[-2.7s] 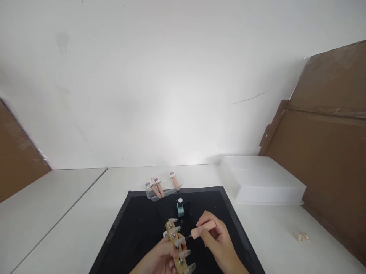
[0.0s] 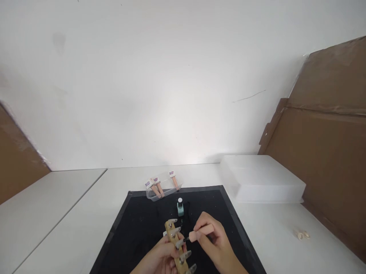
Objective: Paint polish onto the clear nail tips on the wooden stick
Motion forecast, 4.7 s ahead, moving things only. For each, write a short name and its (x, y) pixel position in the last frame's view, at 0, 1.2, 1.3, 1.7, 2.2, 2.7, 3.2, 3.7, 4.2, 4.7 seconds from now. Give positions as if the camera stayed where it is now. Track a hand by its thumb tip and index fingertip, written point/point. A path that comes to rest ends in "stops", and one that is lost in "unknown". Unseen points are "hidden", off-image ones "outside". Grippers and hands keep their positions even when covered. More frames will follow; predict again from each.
left hand: (179, 256)/(182, 241) (186, 259)/(186, 245) (188, 254)/(186, 244) (181, 263)/(186, 247) (182, 258)/(187, 242) (181, 259)/(186, 243) (181, 259)/(186, 242) (184, 255)/(185, 241) (183, 256)/(185, 241) (180, 258)/(185, 243)
right hand: (194, 231)/(197, 241) (193, 232)/(194, 241) (192, 234)/(192, 240) (196, 221)/(205, 236) (194, 232)/(194, 241) (196, 234)/(197, 244) (197, 230)/(198, 239) (192, 235)/(193, 244) (195, 229)/(196, 241) (196, 225)/(200, 237)

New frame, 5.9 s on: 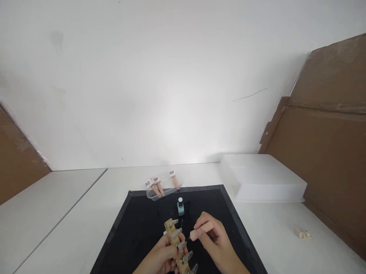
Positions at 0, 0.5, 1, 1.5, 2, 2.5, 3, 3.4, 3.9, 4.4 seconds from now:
pink-handled nail polish brush: (201, 231) (199, 231) (202, 232) (200, 235) (197, 240) (201, 235) (203, 234) (202, 236) (201, 238) (199, 241)
right hand: (196, 228)/(198, 240) (195, 231)/(196, 238) (198, 225)/(203, 243) (193, 229)/(204, 242) (191, 235)/(194, 245) (196, 230)/(201, 245) (198, 230)/(205, 244) (197, 232)/(202, 242) (196, 234)/(200, 246) (195, 239)/(196, 250)

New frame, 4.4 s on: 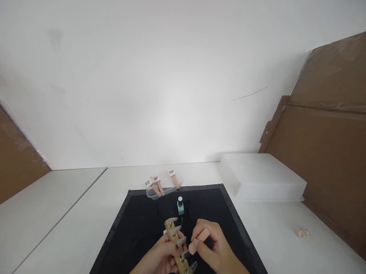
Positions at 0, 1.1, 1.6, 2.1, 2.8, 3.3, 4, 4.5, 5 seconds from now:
pink-handled nail polish brush: (198, 241) (199, 234) (201, 233) (198, 235) (199, 234) (198, 236) (197, 235) (198, 234) (200, 231)
right hand: (194, 239)/(195, 250) (195, 228)/(202, 246) (193, 224)/(205, 238) (190, 229)/(200, 241) (194, 229)/(202, 243) (193, 228)/(200, 243) (191, 228)/(197, 241) (193, 227)/(201, 242) (193, 225)/(201, 236)

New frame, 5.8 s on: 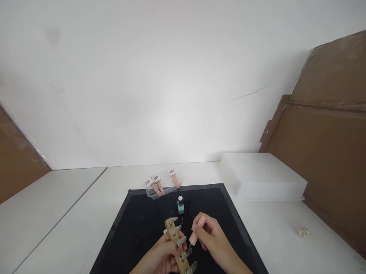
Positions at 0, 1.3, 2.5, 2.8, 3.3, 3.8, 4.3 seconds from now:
right hand: (190, 222)/(197, 235) (194, 216)/(198, 227) (192, 219)/(198, 230) (192, 221)/(201, 235) (193, 218)/(199, 229) (193, 219)/(203, 233) (191, 222)/(197, 234)

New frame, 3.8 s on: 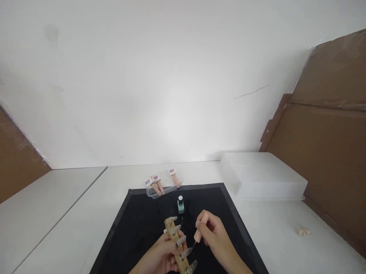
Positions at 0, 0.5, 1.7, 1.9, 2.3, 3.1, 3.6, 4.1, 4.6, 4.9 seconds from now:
right hand: (193, 218)/(203, 232) (191, 221)/(198, 233) (192, 222)/(195, 231) (191, 223)/(197, 231) (195, 218)/(198, 227) (193, 220)/(198, 228) (191, 221)/(196, 231) (193, 220)/(197, 231) (191, 223)/(197, 233) (194, 218)/(201, 230)

